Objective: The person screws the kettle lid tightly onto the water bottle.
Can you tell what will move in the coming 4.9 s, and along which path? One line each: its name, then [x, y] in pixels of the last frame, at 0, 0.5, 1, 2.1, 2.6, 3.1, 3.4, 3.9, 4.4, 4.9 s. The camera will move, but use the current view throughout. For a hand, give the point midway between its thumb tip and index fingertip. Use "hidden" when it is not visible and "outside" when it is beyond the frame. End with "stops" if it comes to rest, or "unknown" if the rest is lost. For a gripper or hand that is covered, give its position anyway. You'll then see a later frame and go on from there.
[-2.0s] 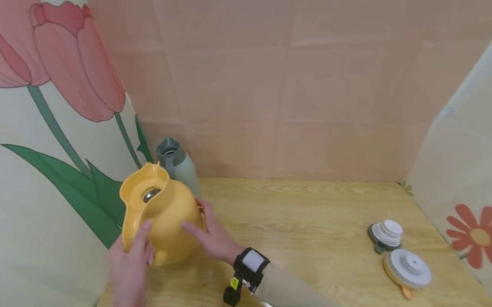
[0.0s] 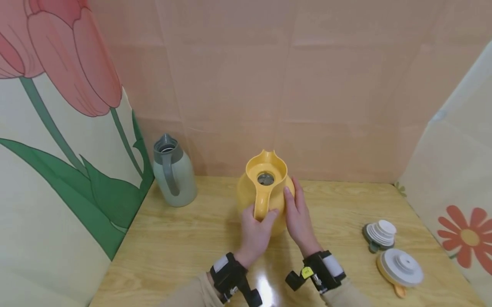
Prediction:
yellow thermos jug: [265, 196] [265, 201] [268, 205] stops
yellow and white screw lid: [400, 269] [400, 269] [400, 269] [400, 269] [399, 264] [397, 263] [396, 260] [378, 216] [321, 178] [289, 163]
left hand: [291, 207] [294, 210] [298, 217] [295, 226] stops
right hand: [303, 181] [302, 186] [306, 192] [383, 229] [422, 263] [413, 265] [411, 257] [396, 215] [350, 181] [306, 163]

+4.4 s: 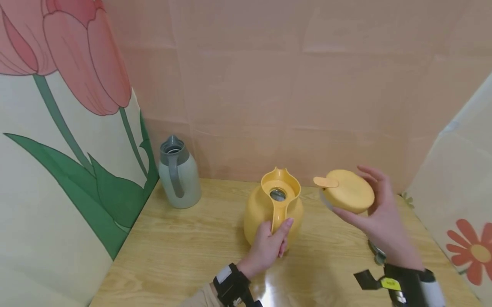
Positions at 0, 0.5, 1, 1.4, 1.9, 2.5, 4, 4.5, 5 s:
yellow and white screw lid: [347, 191] [307, 172] [287, 176] [281, 179] [282, 180] stops
right hand: [359, 190] [314, 170] [293, 175] [288, 181] [289, 181] [294, 179] [293, 180] [291, 181] [296, 175]

